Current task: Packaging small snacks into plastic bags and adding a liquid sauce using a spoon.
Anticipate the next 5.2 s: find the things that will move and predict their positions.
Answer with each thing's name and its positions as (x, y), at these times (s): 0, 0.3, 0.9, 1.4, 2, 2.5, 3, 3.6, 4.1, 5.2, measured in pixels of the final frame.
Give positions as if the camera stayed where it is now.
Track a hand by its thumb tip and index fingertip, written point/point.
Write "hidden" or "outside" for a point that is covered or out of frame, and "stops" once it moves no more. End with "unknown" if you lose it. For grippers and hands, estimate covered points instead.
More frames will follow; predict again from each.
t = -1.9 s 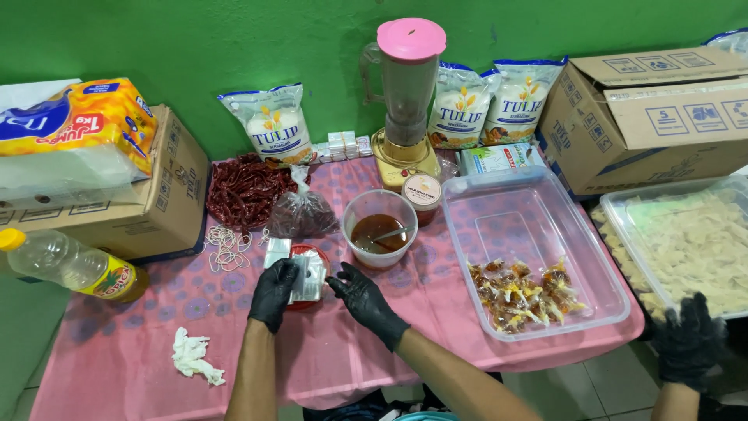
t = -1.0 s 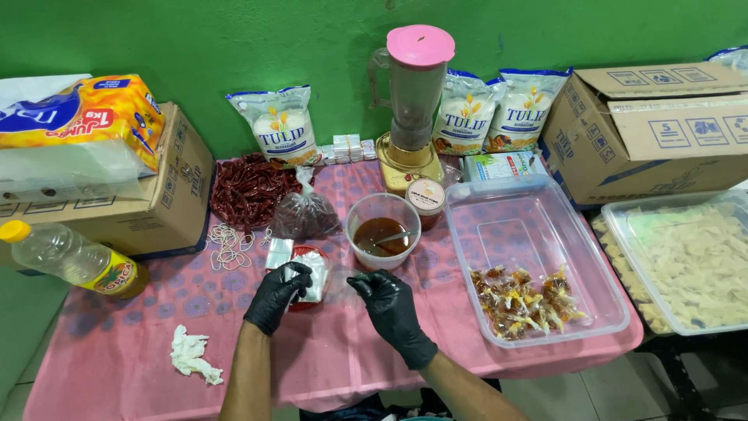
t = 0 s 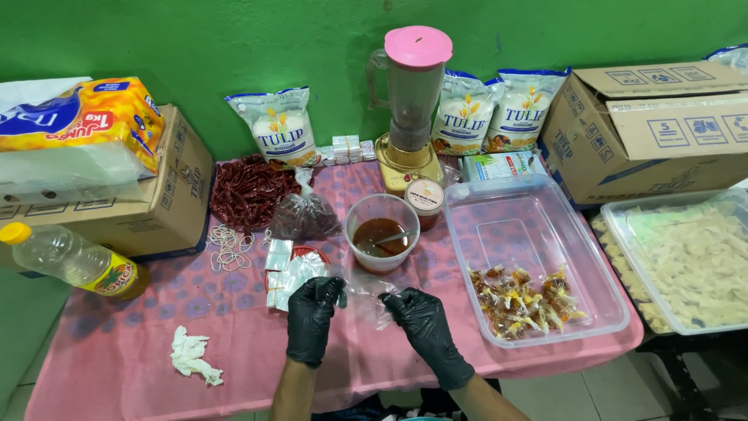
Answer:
small clear plastic bag: (369, 301) (376, 296) (372, 294) (390, 292) (397, 289) (399, 330) (400, 305) (404, 283) (407, 286) (401, 247)
small clear plastic bag: (346, 288) (345, 284) (341, 283) (317, 283) (323, 287) (323, 287) hidden hidden hidden hidden
left hand: (338, 281)/(342, 292) (323, 272)/(337, 274) (312, 273)/(325, 274) (281, 266)/(284, 265) (293, 257)/(270, 237) (397, 304)/(398, 303) (382, 287)/(369, 283) (397, 279)/(398, 272) (400, 282)/(401, 274) (387, 252)/(385, 249)
right hand: (382, 296)/(398, 319) (389, 297)/(394, 307) (390, 297)/(384, 300) (406, 290)/(402, 288) (416, 295)/(408, 285) (411, 302)/(411, 306) (415, 288)/(419, 300) (416, 272)/(408, 278) (415, 269)/(411, 274) (403, 263)/(418, 233)

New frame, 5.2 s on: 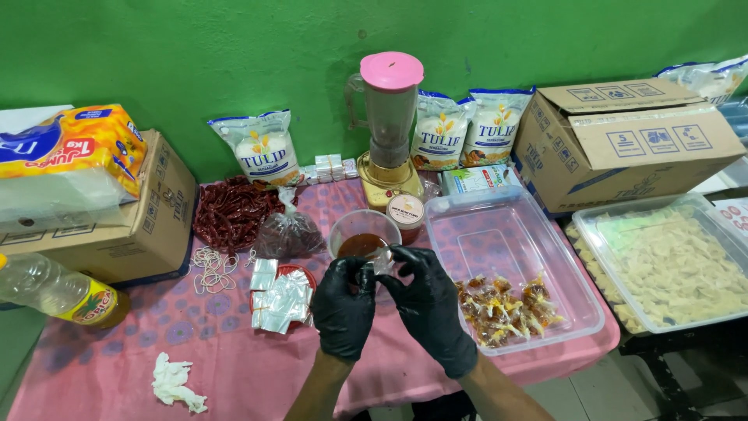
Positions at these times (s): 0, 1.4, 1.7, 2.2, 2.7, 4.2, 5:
small clear plastic bag: (381, 261) (368, 247) stops
left hand: (367, 266)/(365, 263) (356, 242)/(355, 237) (377, 249)/(367, 242) (356, 235)/(348, 237) (355, 239)/(352, 239) (366, 237)/(364, 237) (359, 239)/(356, 236)
right hand: (383, 276)/(396, 246) (355, 244)/(361, 242) (373, 237)/(377, 232) (374, 237)/(378, 219) (379, 262)/(377, 241) (374, 268)/(375, 262) (380, 265)/(371, 244)

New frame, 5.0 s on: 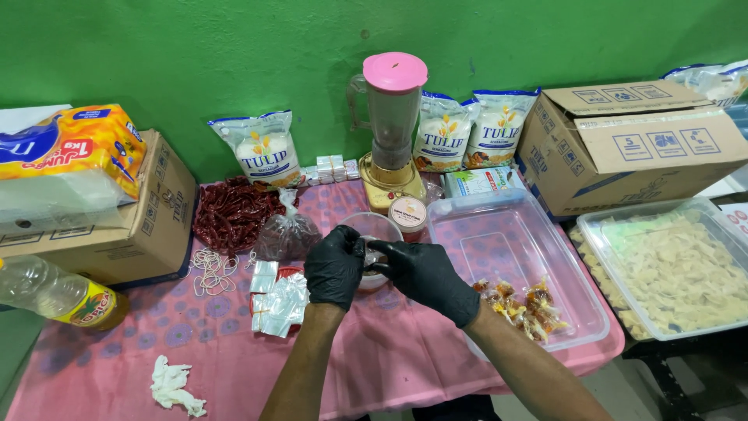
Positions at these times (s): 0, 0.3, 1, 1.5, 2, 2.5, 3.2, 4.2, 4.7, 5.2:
small clear plastic bag: (370, 251) (375, 245) (369, 242) (361, 243) (358, 240) (348, 241) (343, 239) (338, 237) (343, 236) (358, 238)
metal spoon: hidden hidden hidden (377, 255) (373, 257) (363, 254) (365, 255) (384, 247) (398, 241) (413, 217)
left hand: (362, 242)/(359, 238) (367, 239)/(363, 234) (360, 239)/(355, 243) (348, 236)/(345, 237) (344, 235)/(339, 234) (337, 235)/(331, 235) (331, 235)/(327, 236) (326, 234)/(321, 234) (332, 231)/(327, 231) (344, 232)/(342, 232)
right hand: (383, 269)/(374, 247) (377, 248)/(381, 238) (374, 237)/(380, 237) (412, 224)/(418, 222) (386, 235)/(393, 225) (356, 236)/(362, 237) (370, 249)/(369, 248) (418, 231)/(412, 237) (436, 224)/(429, 230) (458, 200)/(449, 202)

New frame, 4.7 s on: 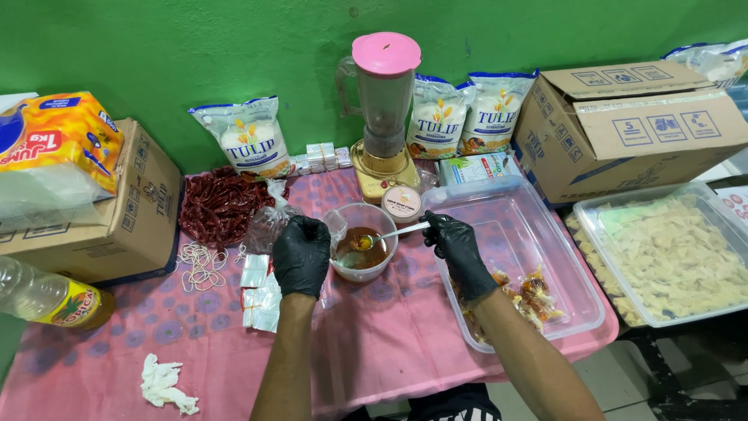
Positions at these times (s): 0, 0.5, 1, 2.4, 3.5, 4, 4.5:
small clear plastic bag: (334, 229) (350, 231) (361, 237) (351, 233) (340, 230) stops
metal spoon: (392, 234) (406, 210) (395, 209) (397, 215) (368, 247) (379, 242) (396, 236)
left hand: (322, 224)/(317, 224) (335, 224)/(333, 225) (347, 224)/(345, 227) (335, 223)/(333, 226) (327, 220)/(324, 220) stops
right hand: (430, 215)/(423, 221) (452, 191)/(443, 193) (434, 186)/(428, 192) (444, 209)/(434, 206) (390, 241)/(388, 244) (414, 228)/(407, 236) (432, 218)/(426, 227)

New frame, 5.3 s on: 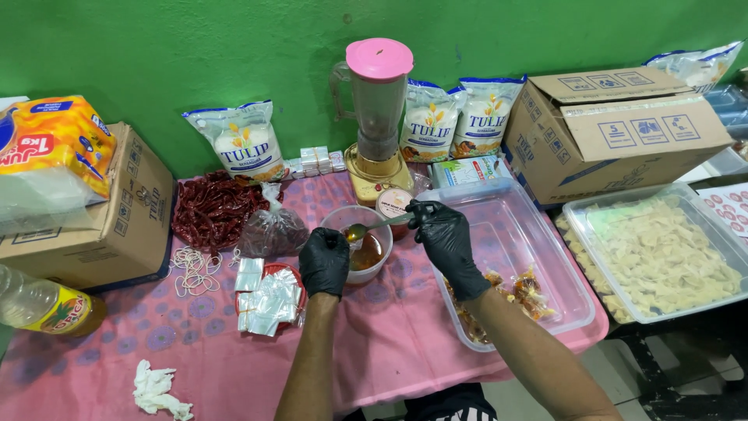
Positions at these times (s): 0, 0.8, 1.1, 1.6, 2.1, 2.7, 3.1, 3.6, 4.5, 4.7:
small clear plastic bag: (353, 242) (344, 241) (342, 243) (342, 237) (349, 242) (349, 241) (356, 226) stops
metal spoon: (381, 225) (365, 242) (381, 227) (369, 246) hidden hidden hidden hidden hidden hidden
left hand: (338, 234)/(337, 239) (331, 232)/(329, 233) (328, 231)/(326, 231) (330, 232)/(329, 232) (340, 229)/(339, 226) (342, 231)/(340, 225) (364, 243)/(354, 228) (368, 246)/(364, 237) (358, 233)/(355, 232) (358, 228)/(356, 225)
right hand: (412, 209)/(405, 213) (385, 251)/(378, 242) (424, 221)/(414, 221) (391, 233)/(392, 234) (363, 247)/(359, 207) (351, 250)/(351, 245) (356, 227)/(359, 226) (358, 229)/(358, 221) (365, 210)/(368, 192) (343, 247)/(353, 222)

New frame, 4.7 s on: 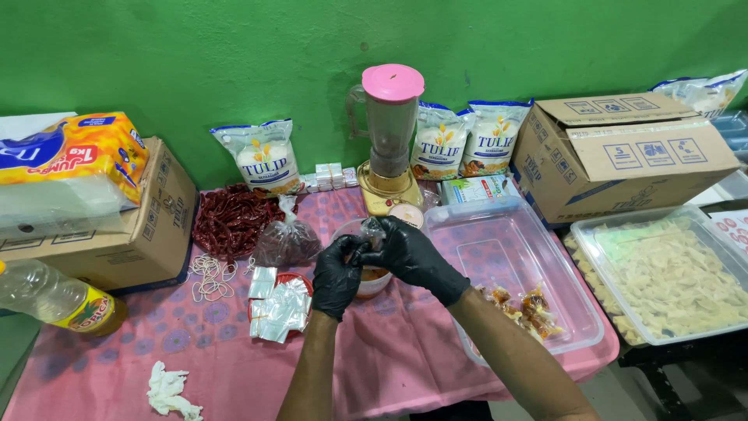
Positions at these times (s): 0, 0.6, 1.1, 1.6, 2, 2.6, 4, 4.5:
small clear plastic bag: (370, 237) (368, 238) (363, 242) (369, 240) (363, 239) (356, 232) stops
left hand: (367, 239)/(366, 236) (370, 241)/(366, 241) (367, 245)/(364, 246) (366, 246)/(363, 248) (369, 239)/(366, 243) (364, 241)/(364, 244) (372, 226)/(370, 217) (373, 229)/(370, 219)
right hand: (353, 254)/(363, 231) (359, 250)/(363, 222) (362, 252)/(372, 238) (365, 240)/(372, 232) (358, 237)/(359, 220) (358, 229)/(358, 214) (360, 223)/(362, 212) (359, 224)/(358, 222)

